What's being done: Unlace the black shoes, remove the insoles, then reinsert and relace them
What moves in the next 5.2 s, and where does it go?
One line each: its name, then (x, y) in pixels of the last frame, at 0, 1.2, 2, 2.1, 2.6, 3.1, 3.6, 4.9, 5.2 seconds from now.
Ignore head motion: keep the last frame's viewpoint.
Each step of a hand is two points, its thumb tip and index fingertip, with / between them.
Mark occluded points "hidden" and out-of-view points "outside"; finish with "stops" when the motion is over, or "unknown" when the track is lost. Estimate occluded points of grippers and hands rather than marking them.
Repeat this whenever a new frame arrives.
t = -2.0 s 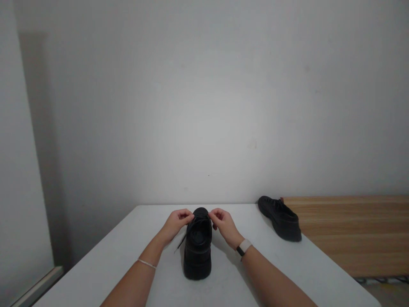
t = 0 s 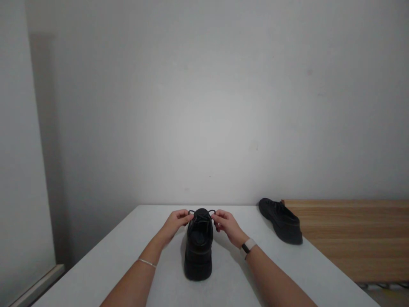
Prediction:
left hand: (194, 215)/(190, 222) (181, 203)/(183, 223) (195, 217)/(195, 220) (196, 217)/(195, 220) (195, 216)/(194, 220) (195, 216)/(193, 222) (194, 215)/(192, 222) (193, 213)/(190, 220) (190, 210)/(186, 219)
right hand: (213, 215)/(216, 221) (228, 202)/(223, 219) (211, 217)/(212, 221) (211, 217)/(212, 222) (210, 216)/(212, 221) (212, 214)/(213, 219) (212, 214)/(213, 221) (215, 212)/(216, 220) (215, 211)/(218, 219)

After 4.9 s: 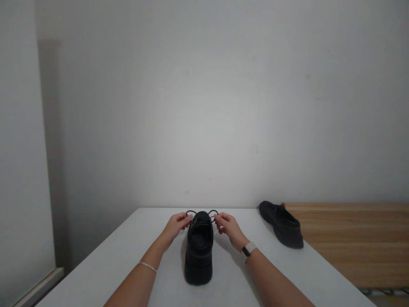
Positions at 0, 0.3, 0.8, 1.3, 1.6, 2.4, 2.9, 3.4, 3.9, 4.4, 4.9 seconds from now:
black leather shoe: (199, 249) (199, 249) (199, 249) (199, 249) (199, 249) (199, 249) (202, 252) (205, 260) stops
black shoelace: (201, 219) (201, 218) (201, 217) (201, 216) (201, 216) (202, 222) (203, 223) (204, 227) (204, 227) (204, 226) (202, 224)
left hand: (193, 216)/(190, 224) (190, 213)/(186, 222) (192, 215)/(190, 222) (187, 211)/(186, 216) (184, 209)/(189, 207) (195, 218)/(193, 223) (198, 221)/(196, 226) (198, 223)/(196, 228) (199, 224)/(197, 227) (196, 221)/(193, 226) (192, 218)/(189, 225)
right hand: (215, 215)/(217, 223) (216, 214)/(219, 222) (215, 216)/(217, 222) (221, 210)/(223, 218) (225, 209)/(223, 216) (212, 220)/(213, 222) (210, 220)/(213, 224) (213, 222)/(217, 228) (213, 221)/(218, 229) (213, 220)/(215, 227) (214, 218)/(217, 225)

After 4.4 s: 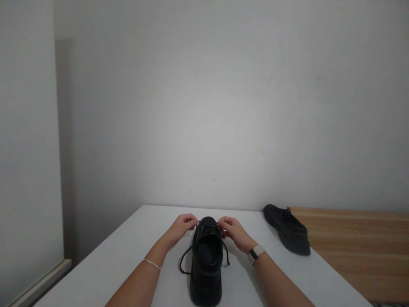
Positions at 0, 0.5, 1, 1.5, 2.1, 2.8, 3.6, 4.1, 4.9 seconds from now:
left hand: (201, 222)/(197, 227) (197, 219)/(194, 225) (198, 221)/(193, 227) (195, 216)/(192, 224) (197, 219)/(195, 226) (200, 225)/(198, 230) (176, 203)/(178, 219) (194, 215)/(194, 223) (203, 226)/(202, 227)
right hand: (218, 222)/(220, 229) (219, 220)/(221, 227) (222, 222)/(224, 227) (224, 220)/(227, 225) (226, 219)/(228, 224) (221, 226)/(223, 230) (245, 205)/(237, 218) (259, 203)/(255, 223) (219, 227)/(219, 228)

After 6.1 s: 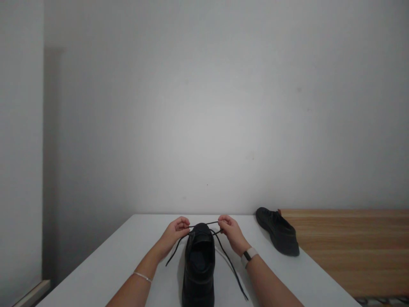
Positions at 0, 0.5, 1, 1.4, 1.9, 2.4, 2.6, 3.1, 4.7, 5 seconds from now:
black shoelace: (204, 224) (201, 217) (185, 226) (177, 227) (182, 223) (179, 237) (186, 234) (181, 225) hidden (93, 277)
left hand: (190, 230)/(189, 226) (177, 217)/(175, 219) (152, 217)/(154, 218) (172, 214)/(172, 212) (193, 230)/(197, 230) (193, 231)/(184, 251) (187, 222)/(184, 233) (181, 218)/(182, 223) unknown
right hand: (218, 223)/(219, 221) (229, 217)/(230, 214) (229, 215)/(228, 216) (217, 224)/(216, 227) (213, 228)/(212, 232) (213, 230)/(212, 233) (212, 230)/(212, 233) (213, 230)/(212, 233) (211, 228)/(213, 233) (203, 230)/(202, 233)

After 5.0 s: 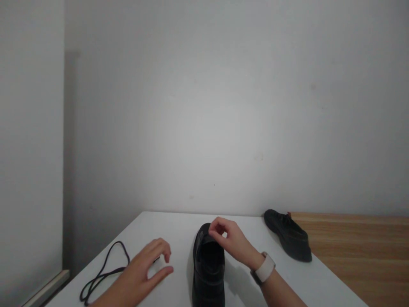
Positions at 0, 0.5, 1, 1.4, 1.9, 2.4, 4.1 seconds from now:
black leather shoe: (209, 268) (207, 262) (214, 248) (215, 249) (218, 251) stops
gray insole: hidden hidden hidden (211, 259) (214, 258) (215, 256) (218, 251)
left hand: (169, 266)/(168, 265) (208, 237)/(212, 235) (211, 222)/(212, 222) (216, 223)/(217, 227) (218, 227)/(218, 234) (219, 227)/(219, 232) (220, 221)/(221, 226)
right hand: (212, 231)/(211, 234) (211, 262)/(206, 270) (211, 285)/(213, 290) (201, 291)/(213, 297) (209, 278)/(207, 283) (212, 275)/(208, 276) (226, 278)/(215, 271)

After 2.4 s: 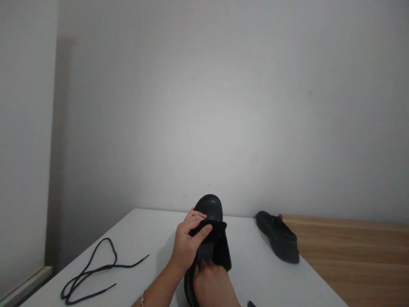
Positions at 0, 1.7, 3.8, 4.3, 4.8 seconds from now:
black leather shoe: (208, 251) (209, 250) (198, 259) (138, 212) (126, 222)
gray insole: (205, 255) (208, 250) (107, 280) stops
left hand: (211, 226)/(211, 231) (212, 221)/(213, 226) (199, 288)/(201, 283) (130, 221)/(132, 223) (119, 227)/(121, 224)
right hand: (201, 274)/(197, 275) (215, 277)/(204, 270) unknown

